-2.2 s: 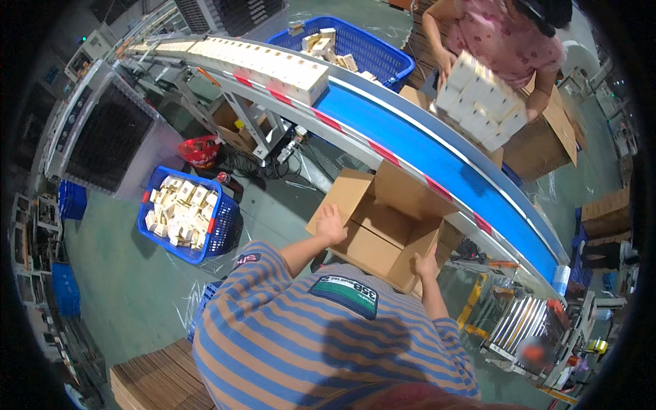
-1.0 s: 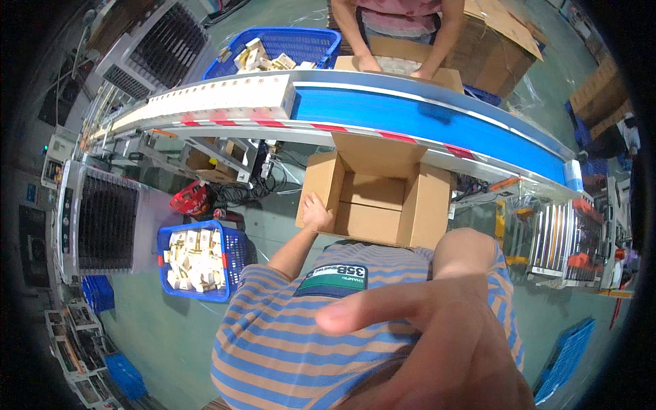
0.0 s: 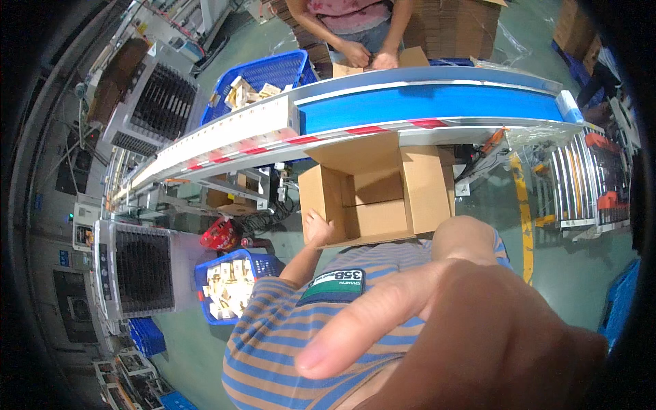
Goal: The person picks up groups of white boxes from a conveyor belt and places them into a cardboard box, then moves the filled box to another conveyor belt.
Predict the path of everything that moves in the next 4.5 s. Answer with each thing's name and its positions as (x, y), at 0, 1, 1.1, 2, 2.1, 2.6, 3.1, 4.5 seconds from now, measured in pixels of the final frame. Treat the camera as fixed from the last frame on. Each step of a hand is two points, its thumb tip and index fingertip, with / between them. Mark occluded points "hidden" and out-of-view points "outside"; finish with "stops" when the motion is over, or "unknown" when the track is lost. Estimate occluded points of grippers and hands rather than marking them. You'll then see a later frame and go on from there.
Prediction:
brown cardboard box: (373, 195) (370, 191) (370, 191) (361, 201) stops
stack of white boxes: hidden (300, 112) (300, 112) (277, 92) (250, 107) (304, 102) (350, 174) (367, 214)
row of white boxes: hidden hidden hidden hidden hidden hidden (227, 132) (301, 113)
left hand: (332, 224)/(307, 210) (338, 213)/(312, 201) (332, 199)/(312, 193) (249, 95)/(253, 96) (218, 105)/(227, 107) (256, 109)/(270, 107) (293, 163)/(314, 163) (278, 116)/(275, 116)
right hand: (416, 407)/(398, 362) (407, 198)/(424, 175) (407, 190)/(419, 173) (317, 73)/(327, 60) (284, 80)/(292, 74) (352, 94)/(354, 97) (406, 166)/(399, 170) (331, 112)/(343, 101)

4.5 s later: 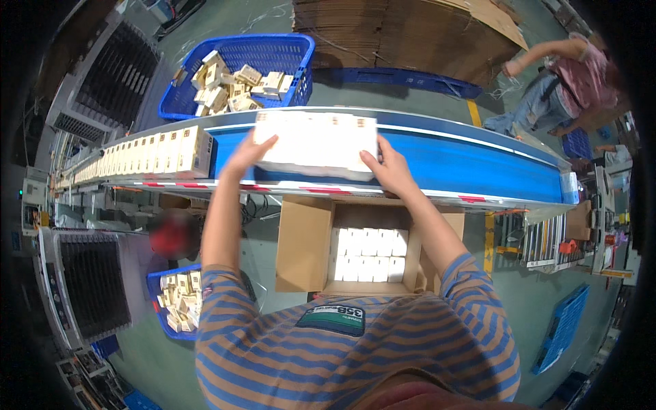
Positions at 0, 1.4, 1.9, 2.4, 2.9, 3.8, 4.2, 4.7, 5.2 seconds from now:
row of white boxes: (316, 143) (372, 235) (367, 220) stops
stack of white boxes: (176, 152) (176, 152) (176, 152) (260, 137) (349, 141) (245, 140) (348, 128) (356, 264) (368, 264)
left hand: (277, 137)/(268, 131) (377, 233)/(370, 208) (360, 254)/(359, 228) (243, 146)/(227, 135) (302, 140)/(295, 127) (165, 132)/(185, 131) (265, 120)/(282, 112) (320, 262)/(309, 267) (357, 259)/(354, 230)
right hand: (362, 154)/(372, 137) (373, 230)/(375, 218) (362, 253)/(368, 226) (366, 168)/(368, 154) (372, 140)/(383, 131) (275, 137)/(284, 124) (423, 129)/(405, 120) (411, 257)/(409, 264) (381, 246)/(382, 234)

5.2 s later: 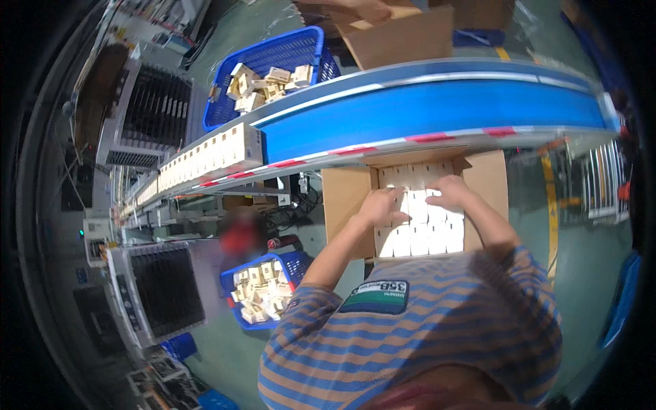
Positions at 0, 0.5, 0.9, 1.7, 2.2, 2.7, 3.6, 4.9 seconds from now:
brown cardboard box: (415, 208) (415, 208) (415, 208) (415, 208) (415, 208) (415, 208) (416, 213) (443, 206)
row of white boxes: (228, 150) (252, 150) (343, 104) (423, 184) (425, 180) (417, 175) hidden hidden
left hand: (405, 217)/(399, 190) (222, 147)/(208, 158) (318, 118)/(312, 112) (404, 213)/(393, 169) (422, 200)/(420, 165) (410, 180)/(396, 160) (405, 270)/(409, 266) (445, 226)/(446, 196)
right hand: (427, 202)/(428, 191) (393, 126)/(397, 119) (373, 112)/(390, 89) (436, 214)/(428, 171) (431, 172)/(427, 163) (418, 170)/(425, 160) (440, 232)/(442, 214) (473, 209)/(494, 202)

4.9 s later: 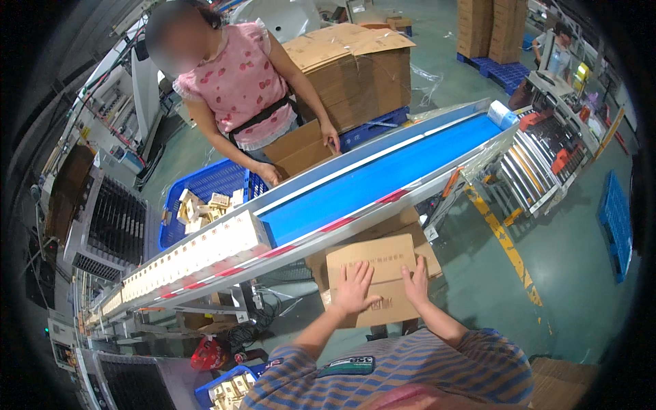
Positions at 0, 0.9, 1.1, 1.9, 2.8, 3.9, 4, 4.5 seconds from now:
brown cardboard box: (374, 279) (412, 268) (455, 257) (545, 178) (544, 141) hidden hidden hidden
left hand: (378, 293)/(370, 268) (362, 253)/(363, 268) (410, 236)/(406, 251) (512, 175)/(515, 185) (536, 143)/(528, 145) (504, 382)/(491, 392) (503, 382)/(491, 391) (508, 385)/(502, 391)
right hand: (400, 269)/(420, 255) (466, 249)/(464, 264) (505, 240)/(498, 254) (566, 149)/(567, 158) (542, 132)/(544, 124) (478, 250)/(476, 243) (478, 253)/(475, 245) (413, 315)/(417, 310)

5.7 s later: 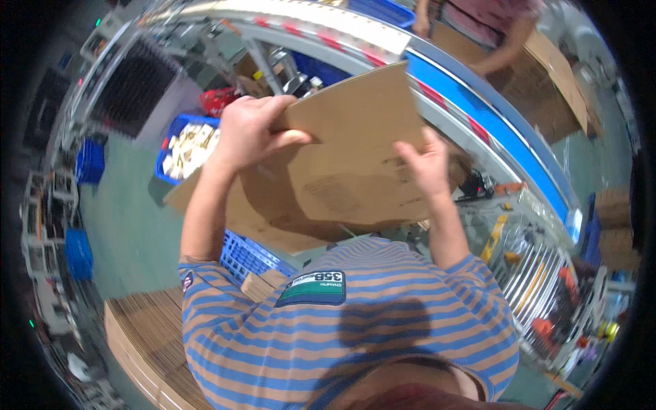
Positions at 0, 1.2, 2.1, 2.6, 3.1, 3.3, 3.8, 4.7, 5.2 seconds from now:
brown cardboard box: (323, 169) (417, 113) (412, 133) (439, 189) (398, 166) (373, 145) (394, 137) (385, 145) (379, 146)
left hand: (302, 137)/(287, 103) (383, 65)/(387, 55) (409, 122)/(416, 102) (392, 144)/(388, 127) (377, 143)/(382, 144) (353, 174)/(347, 166) (366, 170)/(363, 157) (343, 138)/(338, 113) (343, 137)/(337, 112)
right hand: (395, 145)/(399, 134) (474, 147)/(496, 128) (399, 140)/(412, 131) (486, 205)/(494, 214) (453, 207)/(430, 195) (404, 202)/(389, 196) (405, 156)/(423, 155) (411, 170)/(428, 161) (411, 172)/(427, 164)

